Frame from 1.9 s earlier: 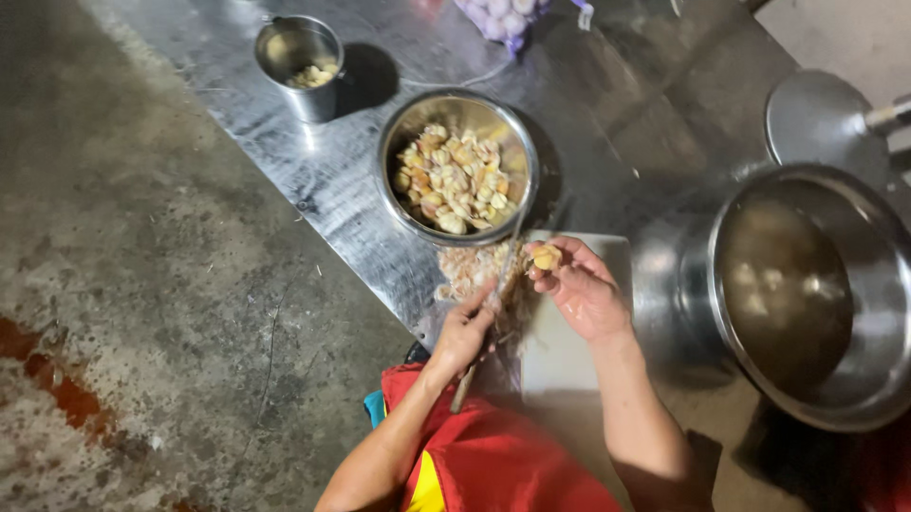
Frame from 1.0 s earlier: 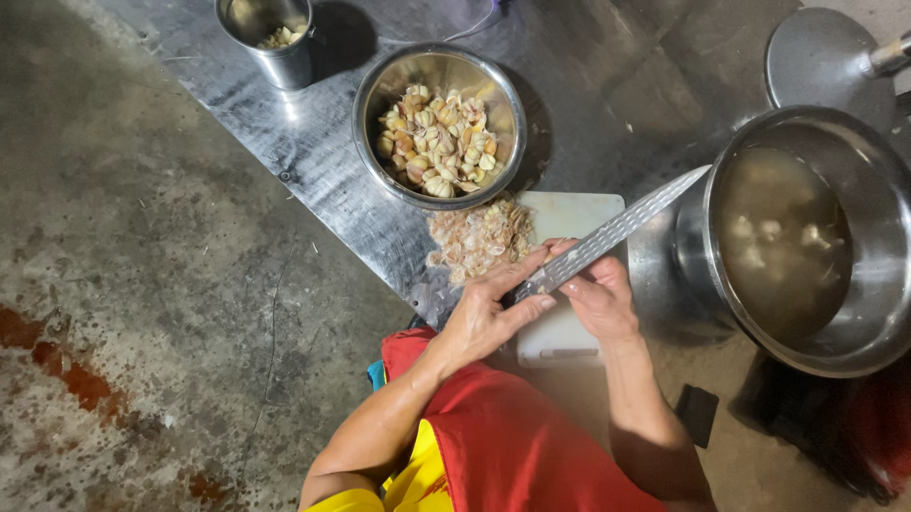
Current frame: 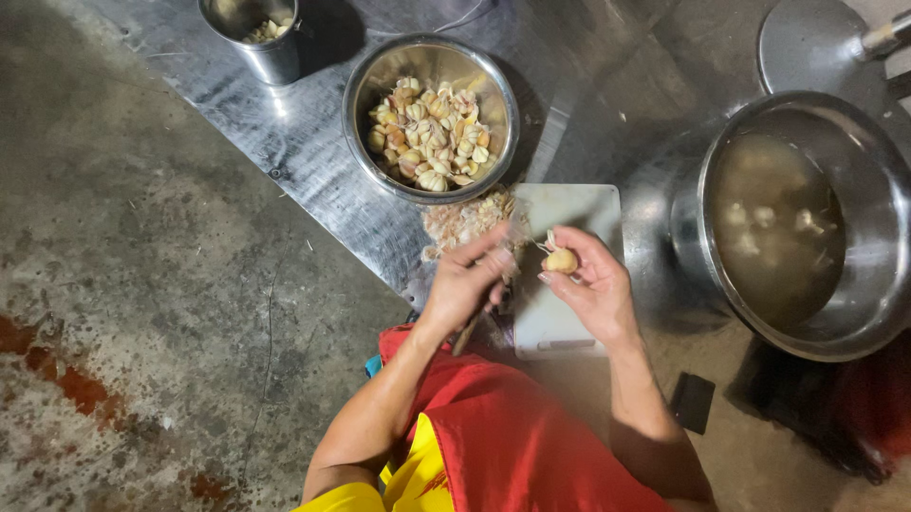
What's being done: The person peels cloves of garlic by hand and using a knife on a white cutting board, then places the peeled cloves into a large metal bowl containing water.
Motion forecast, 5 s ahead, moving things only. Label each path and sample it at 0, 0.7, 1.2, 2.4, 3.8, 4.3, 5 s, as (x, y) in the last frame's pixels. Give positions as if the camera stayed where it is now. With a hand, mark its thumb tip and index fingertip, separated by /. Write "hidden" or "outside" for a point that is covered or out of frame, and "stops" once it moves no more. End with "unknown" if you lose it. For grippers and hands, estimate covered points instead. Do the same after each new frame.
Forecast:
long knife with wooden handle: (508, 239) (582, 253) (546, 240) (533, 235) (577, 264) (576, 263) (501, 256)
small yellowish garlic piece: (561, 260) (561, 257) (561, 255) (567, 264) (596, 270) (598, 269) (563, 230)
left hand: (507, 258)/(508, 229) (548, 297)/(550, 253) (523, 267)/(546, 247) (514, 263)/(532, 240) (556, 302)/(560, 257) (561, 293)/(564, 262) (496, 255)/(507, 263)
right hand: (549, 278)/(554, 242) (551, 277)/(554, 247) (548, 272)/(557, 238) (558, 276)/(562, 249) (570, 273)/(581, 237) (573, 270)/(619, 204) (547, 234)/(556, 199)

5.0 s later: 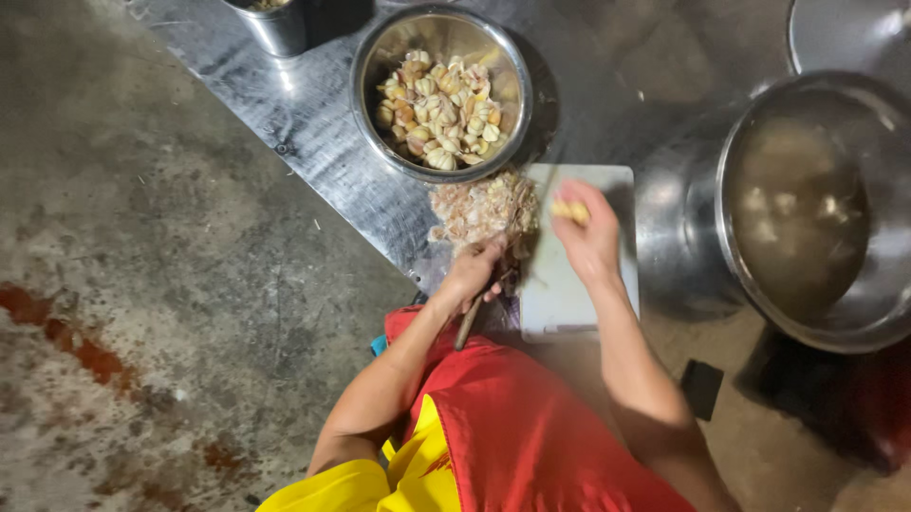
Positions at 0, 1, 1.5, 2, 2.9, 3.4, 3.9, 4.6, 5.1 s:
long knife with wooden handle: (508, 239) (522, 279) (505, 323) (510, 291) (509, 262) (523, 269) (534, 261) (540, 257) (546, 259)
tan garlic bulb: hidden hidden hidden hidden (615, 247) (554, 259) (555, 253) stops
left hand: (503, 238)/(514, 245) (507, 303)/(516, 284) (479, 350)/(479, 358) (470, 315)/(475, 301) (490, 296)/(491, 290) (502, 296)/(497, 286) (492, 298)/(493, 289) (503, 284)/(502, 277) (518, 281)/(516, 277)
right hand: (556, 216)/(565, 180) (707, 291)/(704, 283) (698, 265)/(699, 252) (692, 260)/(691, 253) (623, 263)/(627, 233) (556, 263)/(562, 251) stops

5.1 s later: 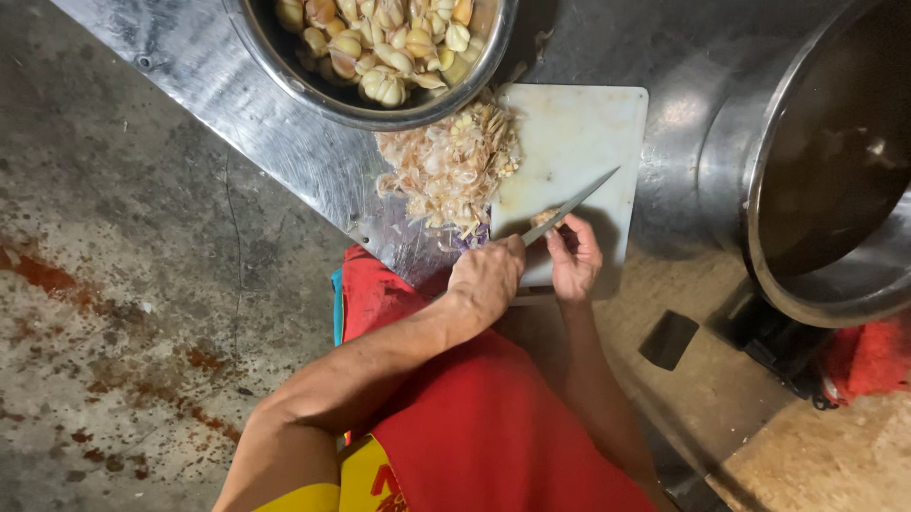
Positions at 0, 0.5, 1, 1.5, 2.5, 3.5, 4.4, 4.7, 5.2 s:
long knife with wooden handle: (538, 232) (513, 248) (528, 231) (471, 237) (574, 313) (534, 284) (529, 281) (577, 299) (538, 293)
tan garlic bulb: (545, 219) (553, 221) (554, 223) (558, 244) hidden (566, 280) (561, 290) (556, 265) (571, 289)
left hand: (502, 260)/(500, 253) (474, 284)/(478, 276) (490, 262)/(494, 243) (439, 279)/(439, 256) (545, 355)/(550, 294) (530, 316)/(528, 264) (525, 306)/(527, 259) (549, 342)/(548, 281) (530, 320)/(532, 268)
right hand: (550, 232)/(559, 213) (553, 236)/(561, 219) (548, 231)/(559, 214) (566, 255)/(573, 226) (564, 288)/(565, 257) (565, 290)/(563, 254) (559, 301)/(573, 275) (560, 297)/(575, 267) (566, 300)/(581, 274)

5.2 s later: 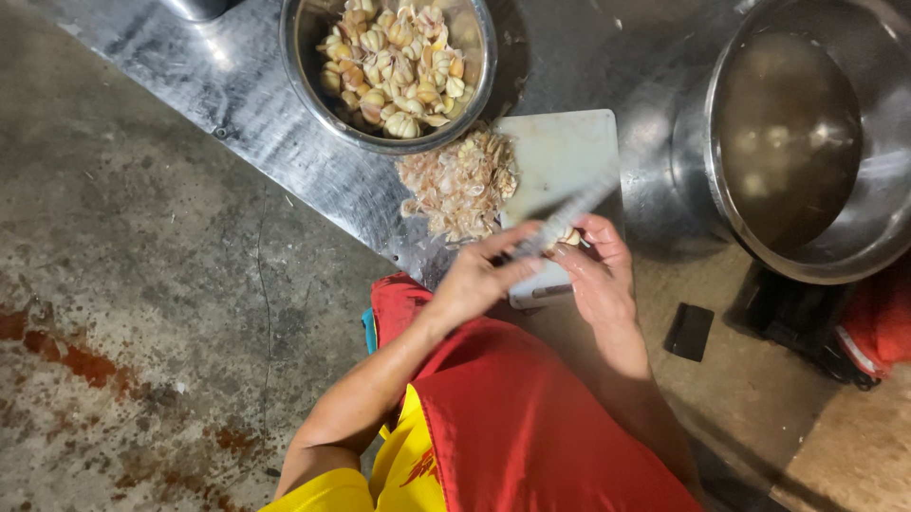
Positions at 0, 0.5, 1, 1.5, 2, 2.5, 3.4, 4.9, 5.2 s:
long knife with wooden handle: (538, 242) (532, 234) (572, 242) (524, 229) (567, 242) (541, 245) (572, 237) (476, 242) (508, 297)
tan garlic bulb: (565, 239) (548, 246) (555, 236) (550, 250) (555, 232) (561, 242) (560, 228) hidden hidden
left hand: (534, 262)/(530, 225) (520, 248)/(535, 229) (549, 282)/(545, 227) (517, 246)/(531, 225) (551, 280)/(544, 227) (534, 260)/(539, 230) (554, 275)/(548, 225) (471, 262)/(484, 252) (494, 299)/(501, 293)
right hand: (563, 249)/(571, 223) (552, 252)/(555, 228) (557, 253)/(565, 225) (551, 260)/(554, 234) (561, 254)/(570, 224) (555, 253)/(562, 223) (564, 245)/(577, 218) (737, 204)/(754, 186) (715, 231)/(737, 200)

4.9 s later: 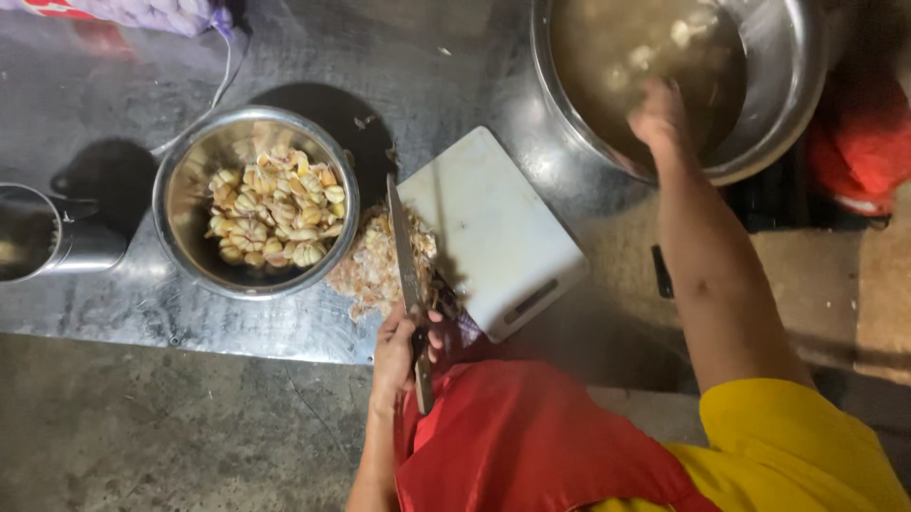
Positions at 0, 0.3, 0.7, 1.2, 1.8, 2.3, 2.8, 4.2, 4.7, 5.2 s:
long knife with wooden handle: (408, 292) (473, 315) (420, 298) (403, 289) (439, 264) (444, 253) (455, 245) (422, 285) (432, 262) (459, 258)
whitish garlic bulb: hidden hidden (632, 107) (552, 136) (474, 221) (469, 218) (467, 217) (481, 233) (470, 240) (465, 253)
left hand: (413, 311)/(422, 294) (461, 325)/(467, 315) (426, 317)/(430, 304) (400, 327)/(398, 307) (435, 304)/(431, 294) (431, 312)/(430, 293) (437, 300)/(437, 295) (425, 322)/(421, 324) (426, 319)/(414, 283) (464, 295)/(433, 250)
right hand: (638, 110)/(643, 84) (640, 140)/(642, 102) (640, 107)/(650, 82) (560, 151)/(561, 121) (474, 233)/(476, 206) (474, 225)/(476, 207) (475, 224)/(475, 207) (494, 235)/(485, 215) (476, 240)/(468, 217) (478, 264)/(460, 242)

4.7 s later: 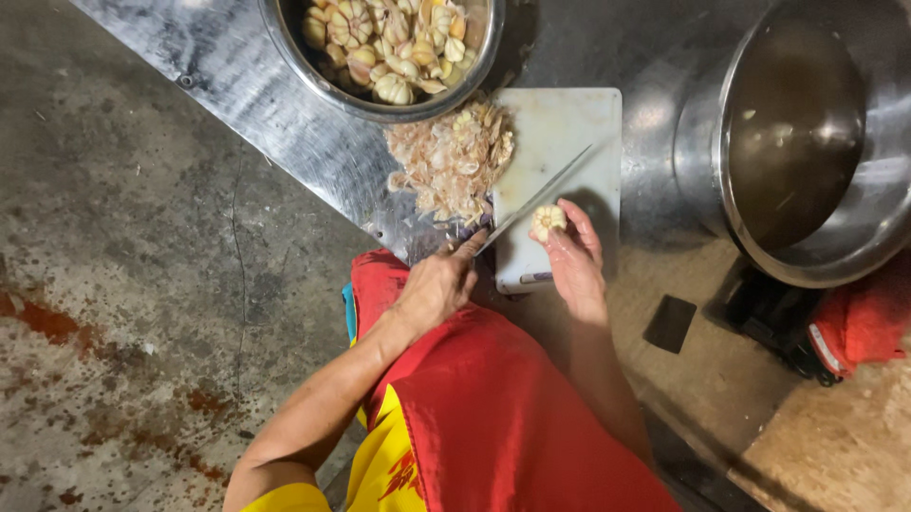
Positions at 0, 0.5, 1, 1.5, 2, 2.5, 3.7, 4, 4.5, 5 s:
long knife with wooden handle: (510, 223) (566, 244) (509, 197) (526, 221) (574, 236) (559, 226) (582, 235) (525, 210) (581, 239) (523, 212)
whitish garlic bulb: (548, 222) (547, 235) (564, 244) (557, 239) (565, 236) (573, 233) (568, 238) (567, 239) (559, 228) (558, 244)
left hand: (467, 273)/(478, 231) (547, 283)/(540, 218) (508, 212)/(504, 190) (528, 238)/(526, 208) (554, 275)/(560, 225) (537, 260)/(543, 218) (554, 280)/(553, 223) (526, 231)/(525, 201) (554, 282)/(555, 218) (524, 234)/(525, 198)
right hand: (555, 226)/(561, 199) (555, 254)/(549, 221) (570, 257)/(571, 226) (559, 246)/(568, 220) (568, 240)/(576, 218) (570, 244)/(577, 209) (572, 248)/(584, 214) (573, 247)/(583, 221) (572, 246)/(579, 213) (570, 252)/(570, 225)

